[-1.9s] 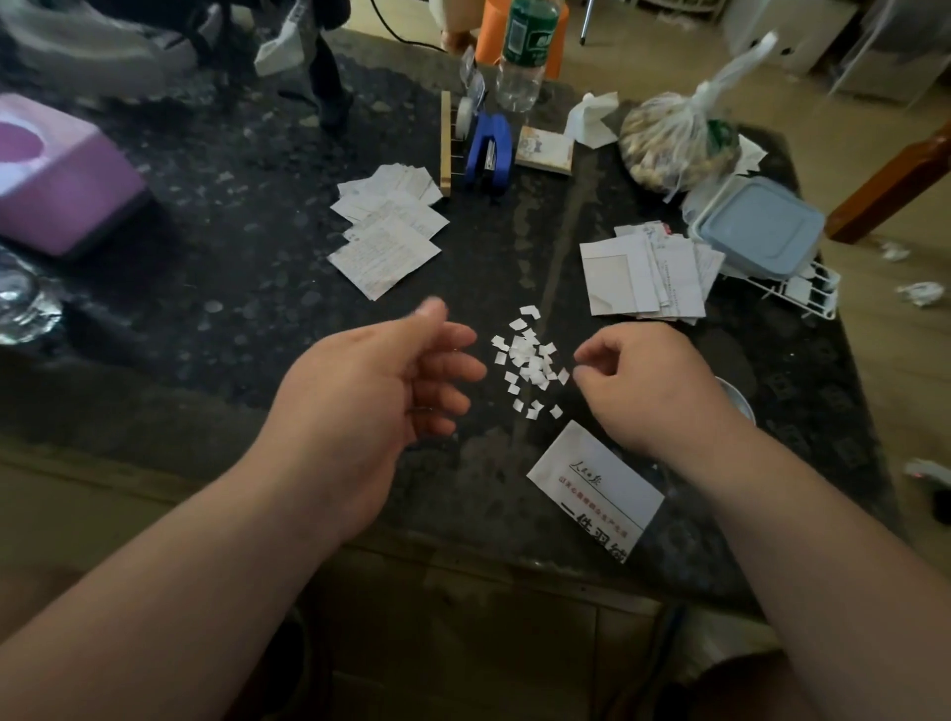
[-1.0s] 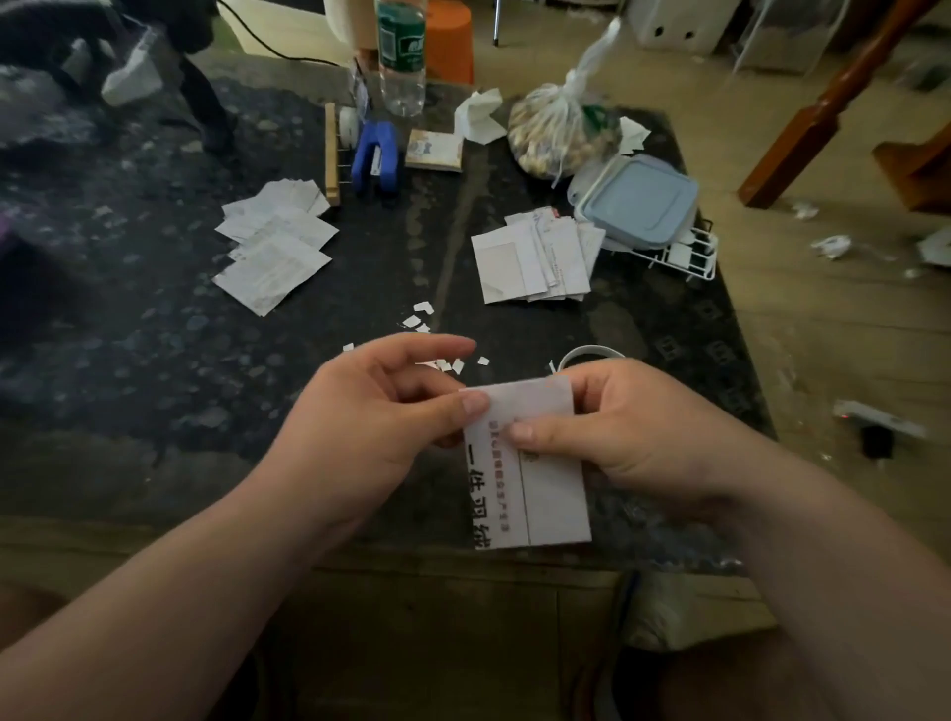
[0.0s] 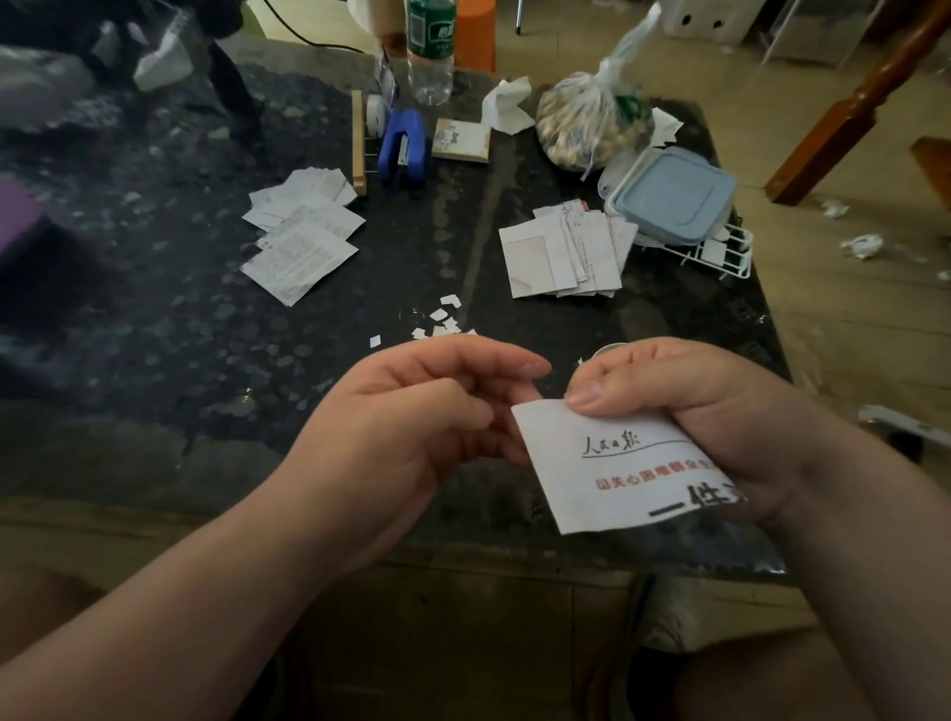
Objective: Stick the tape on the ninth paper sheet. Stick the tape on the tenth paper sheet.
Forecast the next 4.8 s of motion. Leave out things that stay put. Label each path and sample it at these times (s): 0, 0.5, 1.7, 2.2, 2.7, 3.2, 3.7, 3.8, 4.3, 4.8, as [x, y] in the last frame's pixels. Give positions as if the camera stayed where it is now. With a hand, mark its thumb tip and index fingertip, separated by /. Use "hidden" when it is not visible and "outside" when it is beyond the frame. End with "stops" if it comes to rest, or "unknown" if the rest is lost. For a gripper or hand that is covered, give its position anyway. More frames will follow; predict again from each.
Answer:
newspaper square with red and black Chinese text: [624, 467] [635, 449] [522, 357] [497, 338] [506, 346] [502, 347] [562, 400] [552, 423] [527, 416] [521, 440]
left hand: [483, 420]/[545, 385] [537, 426]/[564, 379] [480, 374]/[486, 378] [487, 367]/[500, 383] [444, 317]/[518, 391] [433, 295]/[531, 379] [498, 351]/[522, 390] [495, 349]/[480, 385] [477, 357]/[485, 387] [471, 429]/[450, 457]
right hand: [581, 413]/[577, 431] [588, 396]/[585, 420] [664, 261]/[662, 294] [502, 398]/[512, 373] [512, 371]/[510, 371] [521, 355]/[524, 373] [570, 321]/[554, 337] [565, 331]/[548, 353] [555, 346]/[521, 401] [545, 416]/[549, 432]

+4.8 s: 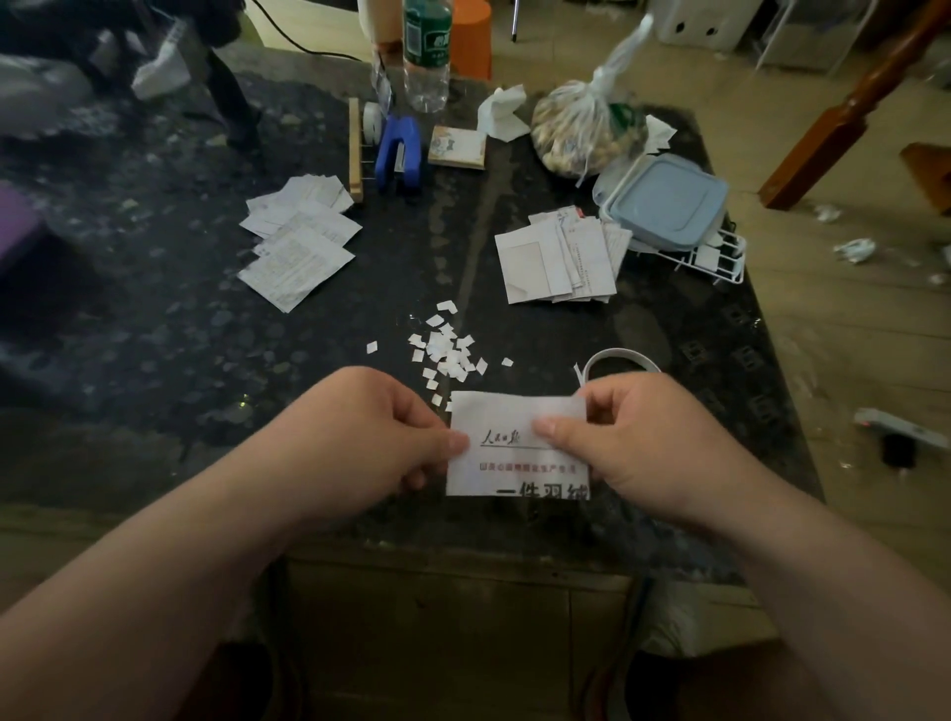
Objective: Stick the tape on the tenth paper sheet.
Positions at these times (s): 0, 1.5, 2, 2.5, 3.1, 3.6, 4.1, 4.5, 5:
newspaper square with red and black Chinese text: [517, 446] [508, 471] stops
thin roll of white double-sided tape: [620, 369] [528, 397] [518, 432] [511, 441] [539, 394] [556, 365] [595, 369] [607, 363] [632, 351]
left hand: [467, 435]/[447, 463] [520, 374]/[528, 347] [519, 368]/[526, 330] [521, 351]/[529, 355] [517, 328]/[526, 342] [467, 328]/[478, 337] [494, 376]/[507, 394] [516, 411]/[528, 426] [536, 427]/[551, 438]
right hand: [540, 422]/[545, 437] [528, 396]/[531, 388] [524, 367]/[500, 377] [516, 362]/[496, 370] [517, 339]/[506, 375] [545, 362]/[543, 351] [572, 373]/[589, 315] [500, 382]/[503, 413] [523, 368]/[553, 414]

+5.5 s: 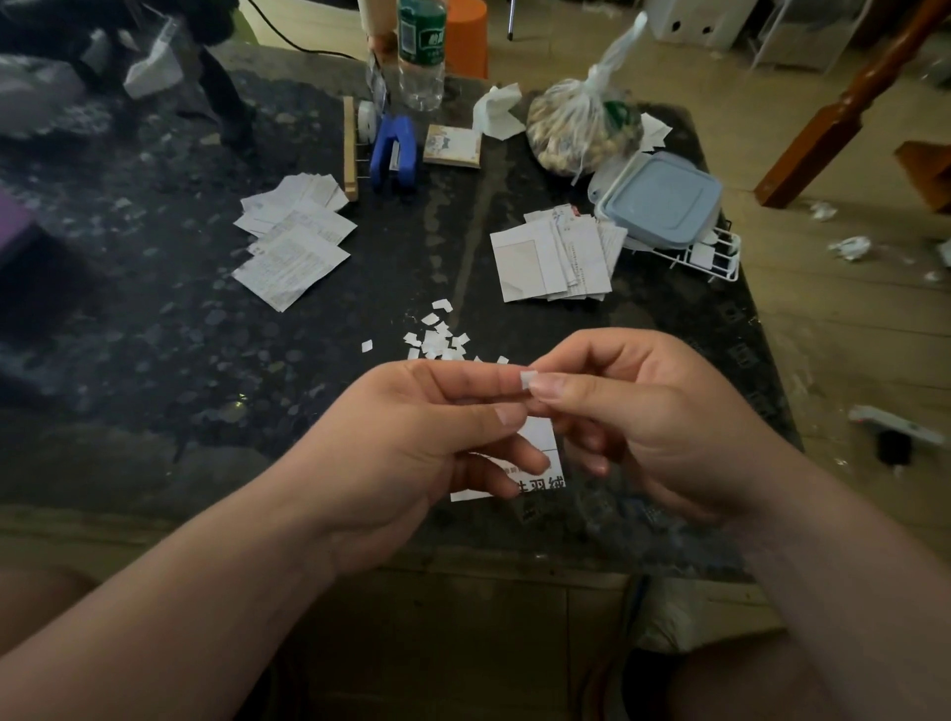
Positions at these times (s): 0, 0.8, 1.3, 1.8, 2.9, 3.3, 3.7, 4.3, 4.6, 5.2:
small piece of double-sided tape: [529, 381] [542, 375] [556, 357] hidden hidden hidden [564, 345] [558, 358] [543, 369] hidden
left hand: [521, 424]/[553, 406] [493, 432]/[548, 386] [475, 446]/[565, 353] [463, 450]/[565, 346] [487, 456]/[566, 332] [484, 450]/[567, 327] [485, 454]/[565, 330] [506, 463]/[573, 366] [520, 416]/[558, 373] [359, 304]/[363, 317]
right hand: [530, 388]/[524, 400] [547, 381]/[552, 407] [554, 371]/[548, 390] [562, 367]/[544, 377] [565, 360]/[548, 372] [571, 355]/[551, 372] [559, 355]/[552, 369] [569, 360]/[557, 376] [557, 370]/[545, 390] [480, 346]/[480, 361]

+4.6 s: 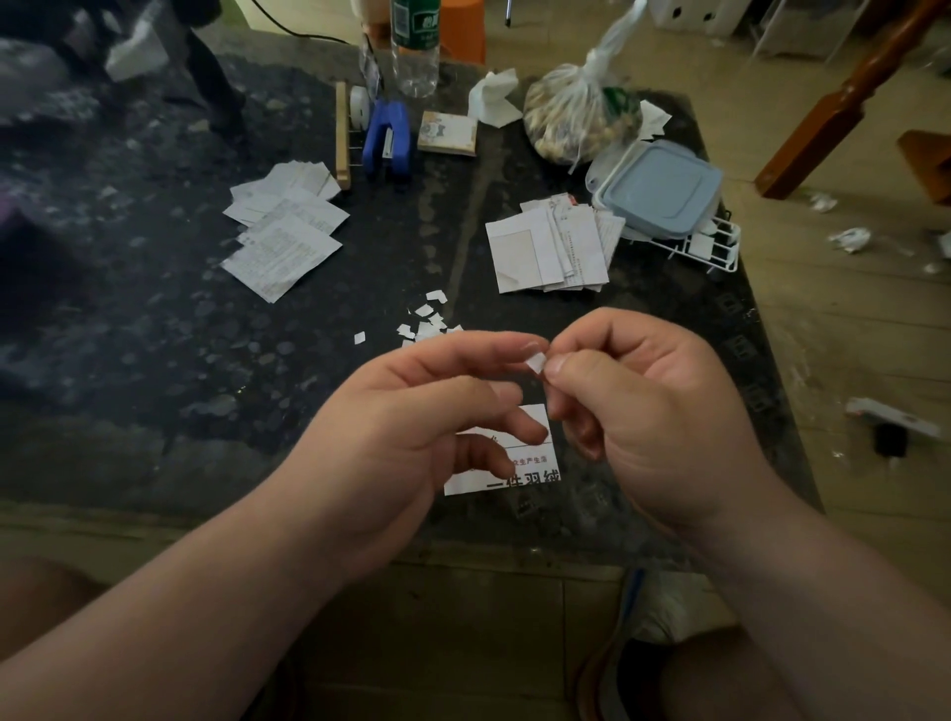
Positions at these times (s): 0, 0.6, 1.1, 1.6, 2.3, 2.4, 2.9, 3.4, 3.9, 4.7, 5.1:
newspaper square with red and black Chinese text: [508, 452] [508, 452] [508, 452] [508, 452] [508, 452] [508, 452] [508, 452] [513, 445] [549, 421] [570, 454] [592, 439]
left hand: [512, 409]/[551, 365] [346, 294]/[351, 307] [371, 331]/[383, 337] [390, 328]/[408, 341] [348, 319]/[407, 348] [342, 317]/[393, 335] [330, 316]/[343, 356] [413, 375]/[414, 386] [478, 408]/[473, 369] [502, 413]/[484, 352] [484, 413]/[516, 382]
right hand: [551, 362]/[538, 383] [473, 337]/[473, 353] [368, 354]/[370, 354] [385, 341]/[400, 347] [388, 353]/[394, 358] [393, 356]/[402, 360] [469, 337]/[459, 335] [500, 448]/[523, 434] [560, 409]/[559, 407] [529, 379]/[529, 391] [527, 362]/[532, 389]

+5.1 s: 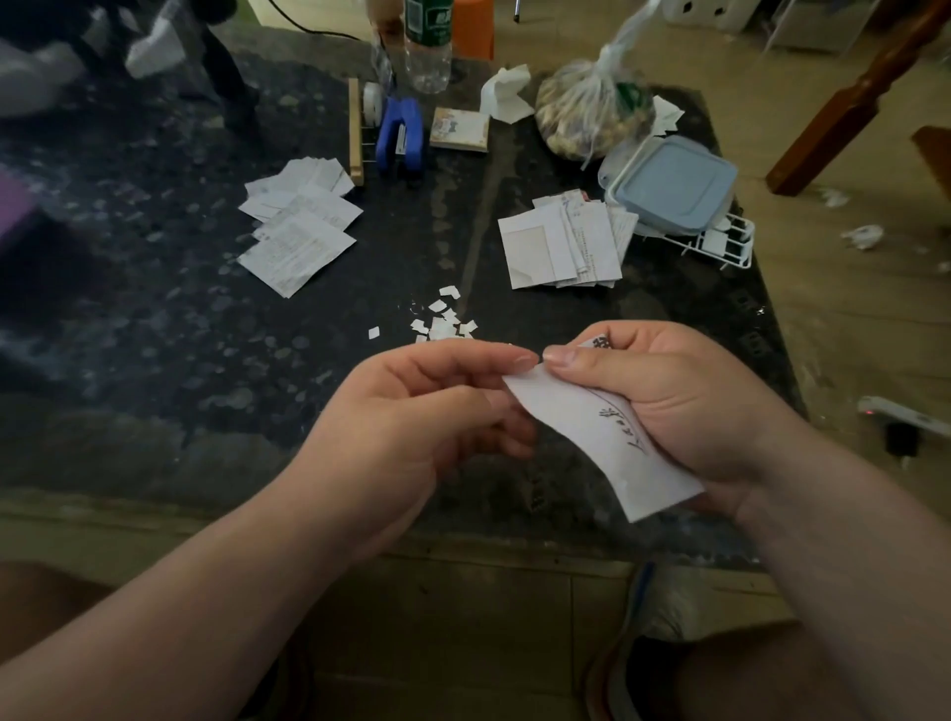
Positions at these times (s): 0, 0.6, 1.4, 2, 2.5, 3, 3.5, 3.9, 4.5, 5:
newspaper square with red and black Chinese text: [606, 434] [627, 437] [646, 433] [511, 354] [520, 393] [499, 456] [549, 397] [538, 444] [511, 405] [562, 470]
left hand: [505, 405]/[536, 375] [533, 415]/[544, 374] [534, 414]/[549, 405] [477, 347]/[491, 347] [485, 364]/[499, 364] [473, 350]/[504, 374] [499, 363]/[512, 390] [512, 331]/[512, 397] [479, 360]/[492, 376] [455, 336]/[429, 383]
right hand: [547, 355]/[551, 382] [551, 373]/[556, 398] [549, 386]/[555, 409] [541, 316]/[552, 308] [497, 361]/[507, 374] [508, 352]/[511, 369] [554, 304]/[552, 327] [527, 344]/[527, 361] [540, 377]/[544, 408] [553, 429]/[565, 435]

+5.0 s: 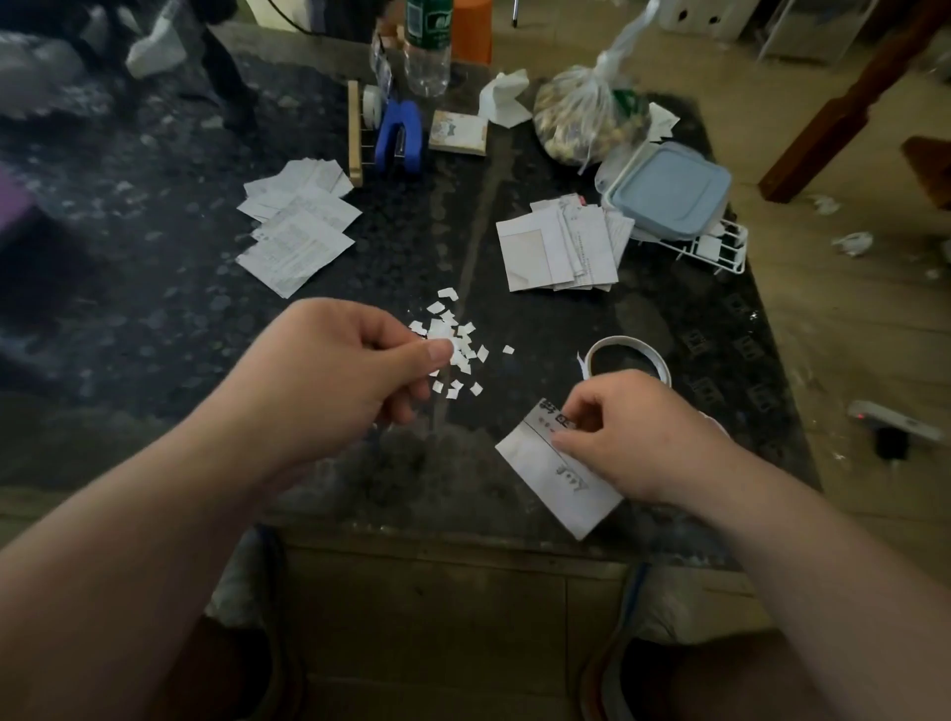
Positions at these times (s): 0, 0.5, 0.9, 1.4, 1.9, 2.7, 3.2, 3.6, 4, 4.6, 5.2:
newspaper square with red and black Chinese text: [559, 470] [533, 435] stops
thin roll of white double-sided tape: [627, 367] [592, 352] [585, 351] [538, 389] [543, 418] [536, 380] [532, 357] [600, 366] [609, 345] hidden hidden
small piece of double-sided tape: hidden hidden hidden hidden hidden hidden hidden hidden hidden [529, 392] [548, 368]
left hand: [454, 337]/[428, 383] [414, 258]/[389, 385] [467, 317]/[435, 388] [519, 357]/[522, 325] [529, 342]/[539, 328] [512, 299]/[523, 316] [428, 270]/[419, 292] [445, 323]/[453, 342] [475, 351]/[486, 363] [518, 410]/[545, 414] [537, 414]/[565, 391]
right hand: [550, 430]/[561, 436] [571, 354]/[585, 323] [584, 367]/[584, 385] [529, 364]/[532, 379] [533, 348]/[505, 356] [501, 314]/[501, 350] [460, 392]/[485, 424] [589, 362]/[605, 284] [594, 343]/[604, 332] [525, 380]/[531, 406] [563, 345]/[573, 393]

